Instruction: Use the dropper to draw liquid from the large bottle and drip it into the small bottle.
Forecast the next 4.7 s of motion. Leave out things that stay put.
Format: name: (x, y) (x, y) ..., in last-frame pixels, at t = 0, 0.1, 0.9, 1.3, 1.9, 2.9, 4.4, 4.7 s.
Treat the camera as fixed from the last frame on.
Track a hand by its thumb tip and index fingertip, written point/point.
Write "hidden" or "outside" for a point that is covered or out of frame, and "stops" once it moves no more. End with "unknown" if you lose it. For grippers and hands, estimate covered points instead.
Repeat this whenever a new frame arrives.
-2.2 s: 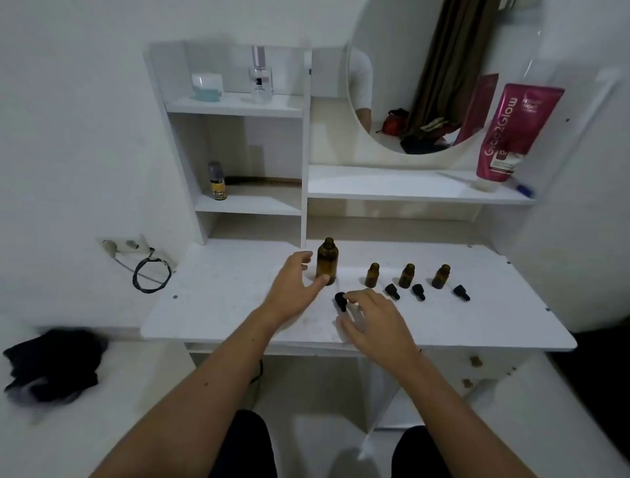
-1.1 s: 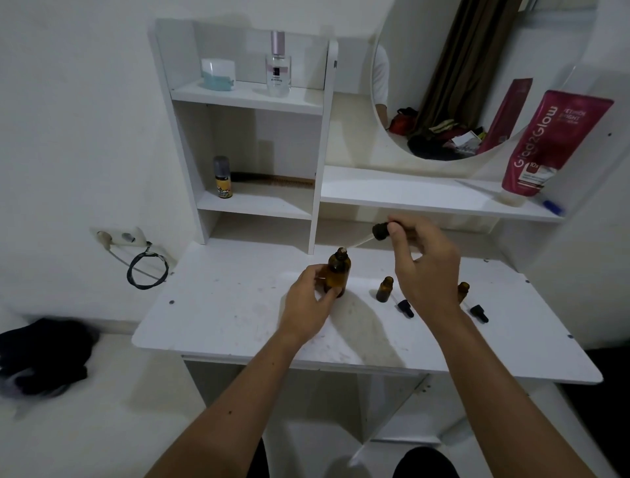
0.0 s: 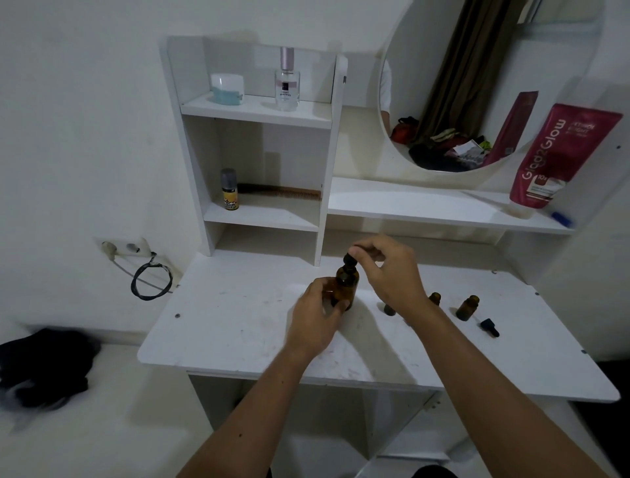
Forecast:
large dropper with black cap: (350, 259) (350, 263) (362, 238) (420, 247) (432, 265) (405, 278) (383, 229) (360, 245)
left hand: (345, 300)/(336, 282) (345, 300)/(334, 281) (349, 298)/(335, 282) (361, 312)/(344, 301) (402, 307)/(387, 284) (396, 302)/(394, 292) (346, 296)/(327, 276) (349, 297)/(337, 279)
right hand: (356, 250)/(353, 248) (355, 253)/(353, 254) (370, 227)/(367, 225) (433, 236)/(430, 232) (442, 255)/(439, 254) (410, 269)/(407, 270) (394, 219)/(393, 214) (366, 235)/(366, 230)

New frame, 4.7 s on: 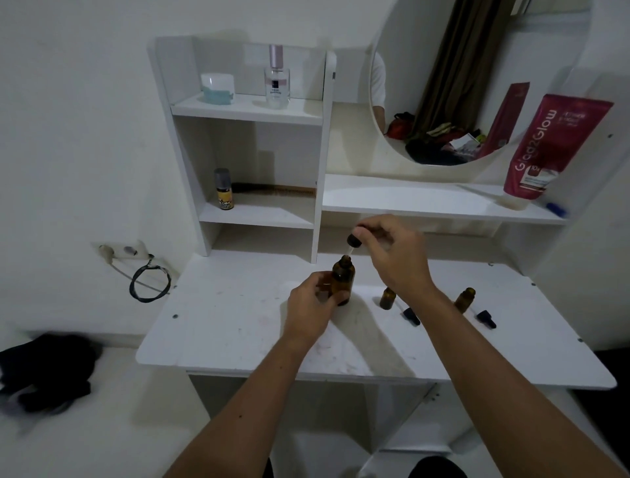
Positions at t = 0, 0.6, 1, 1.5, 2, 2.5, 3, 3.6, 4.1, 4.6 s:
large dropper with black cap: (354, 240) (348, 251) (364, 229) (421, 246) (420, 260) (403, 271) (399, 272) (408, 244) (370, 226) (347, 253)
left hand: (345, 293)/(334, 276) (342, 293)/(331, 275) (341, 294)/(325, 274) (382, 312)/(368, 295) (398, 299)/(386, 283) (395, 299)/(388, 288) (393, 298)/(388, 288) (393, 322)/(374, 299) (350, 298)/(323, 273) (347, 295)/(334, 278)
right hand: (360, 230)/(360, 225) (355, 242)/(351, 240) (372, 220)/(370, 214) (430, 238)/(430, 229) (427, 252)/(427, 248) (409, 261)/(407, 262) (405, 263)/(402, 263) (418, 235)/(417, 228) (378, 217)/(378, 209) (351, 245)/(349, 243)

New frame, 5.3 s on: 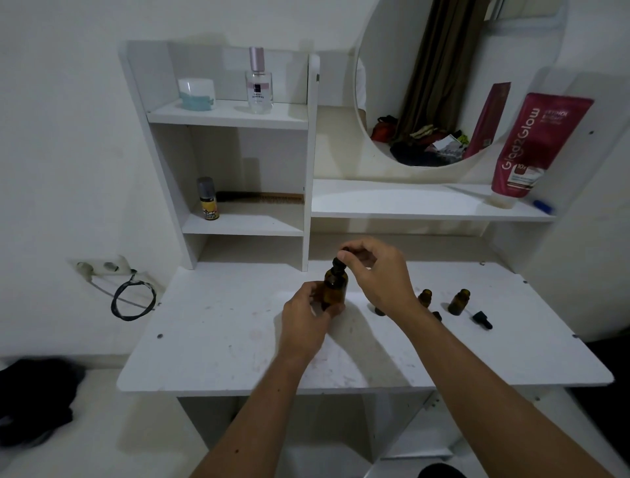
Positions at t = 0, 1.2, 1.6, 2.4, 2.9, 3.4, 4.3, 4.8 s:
large dropper with black cap: (340, 262) (401, 271) (397, 278) (405, 261) (372, 231) (355, 226) (338, 264) (338, 264)
left hand: (340, 302)/(325, 286) (389, 305)/(381, 293) (387, 305)/(384, 294) (389, 312)/(371, 290) (347, 309)/(325, 295) (340, 303)/(324, 287) (342, 302)/(323, 284) (362, 318)/(342, 303)
right hand: (342, 255)/(341, 250) (408, 263)/(407, 258) (402, 269)/(400, 266) (413, 254)/(411, 244) (381, 222)/(380, 213) (363, 218)/(361, 209) (356, 261)/(358, 246) (415, 323)/(420, 313)

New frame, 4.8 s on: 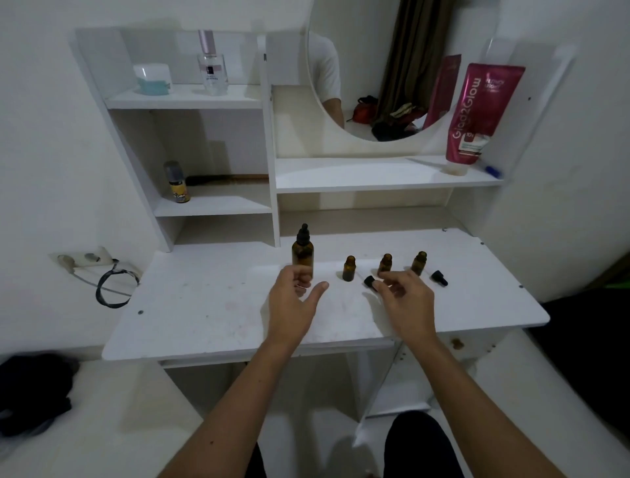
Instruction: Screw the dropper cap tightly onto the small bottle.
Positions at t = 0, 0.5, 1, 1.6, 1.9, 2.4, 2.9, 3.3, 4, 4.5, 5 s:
small black dropper cap: (371, 282) (373, 281) (380, 262) (351, 255) stops
left hand: (326, 282)/(309, 270) (355, 272)/(341, 253) (351, 272)/(346, 260) (351, 271)/(349, 261) (350, 270)/(348, 261) (347, 272)/(347, 261) (348, 270)/(347, 260) (349, 271)/(347, 259) (347, 271)/(345, 261) (346, 271)/(344, 261) (324, 280)/(317, 269)
right hand: (376, 283)/(381, 275) (379, 286)/(382, 283) (387, 268)/(388, 258) (362, 251)/(352, 242) (356, 256)/(350, 243) (350, 257)/(354, 243) (354, 259)/(354, 245) (358, 260)/(355, 247) (352, 260)/(352, 249) (353, 261)/(350, 254) (357, 261)/(358, 248)

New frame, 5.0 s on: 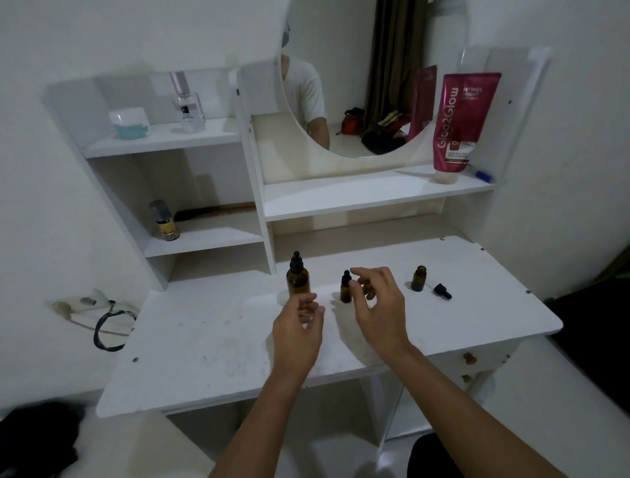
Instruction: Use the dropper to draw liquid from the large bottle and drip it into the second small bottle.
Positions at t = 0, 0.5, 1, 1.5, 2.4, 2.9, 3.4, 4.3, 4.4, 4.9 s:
large dropper with black cap: (296, 262) (297, 264) (295, 260) (381, 223) (406, 252) (393, 260) (394, 259) (344, 236) (330, 230) (303, 236)
small amber bottle: (384, 281) (384, 281) (384, 281) (384, 281) (387, 281) (386, 282) (387, 281) (368, 291) stops
left hand: (323, 306)/(314, 296) (305, 292)/(291, 283) (304, 292)/(290, 282) (311, 301)/(281, 287) (392, 288)/(387, 274) (387, 284)/(387, 277) (387, 283)/(384, 275) (306, 304)/(290, 294) (305, 300)/(279, 285) (311, 292)/(294, 279)
right hand: (354, 284)/(353, 270) (297, 256)/(296, 255) (298, 250)/(296, 250) (392, 215)/(389, 208) (413, 245)/(410, 240) (400, 253)/(396, 253) (402, 252)/(396, 249) (354, 228)/(352, 219) (341, 222)/(337, 213) (309, 228)/(307, 220)

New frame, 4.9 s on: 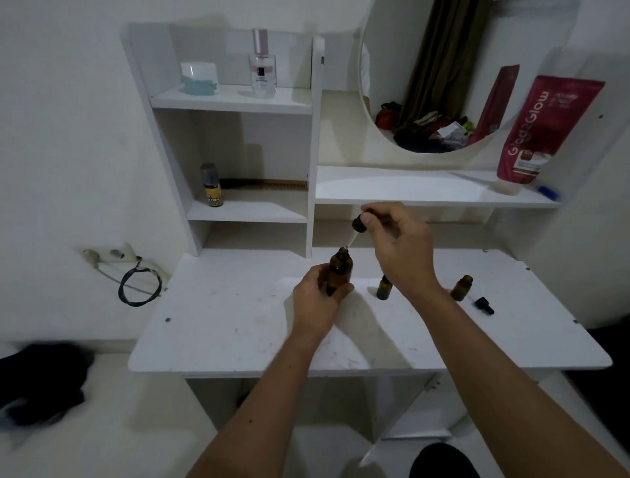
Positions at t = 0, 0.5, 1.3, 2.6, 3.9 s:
large dropper with black cap: (359, 224) (348, 240) (374, 210) (456, 260) (452, 256)
small amber bottle: (429, 293) (429, 293) (429, 293) (443, 287) (439, 286)
left hand: (351, 283)/(334, 266) (351, 282)/(334, 267) (351, 283)/(333, 266) (431, 290)/(423, 276) (426, 291)/(417, 276)
right hand: (369, 217)/(367, 208) (352, 231)/(351, 229) (386, 202)/(383, 194) (465, 254)/(463, 247) (461, 249)/(456, 244)

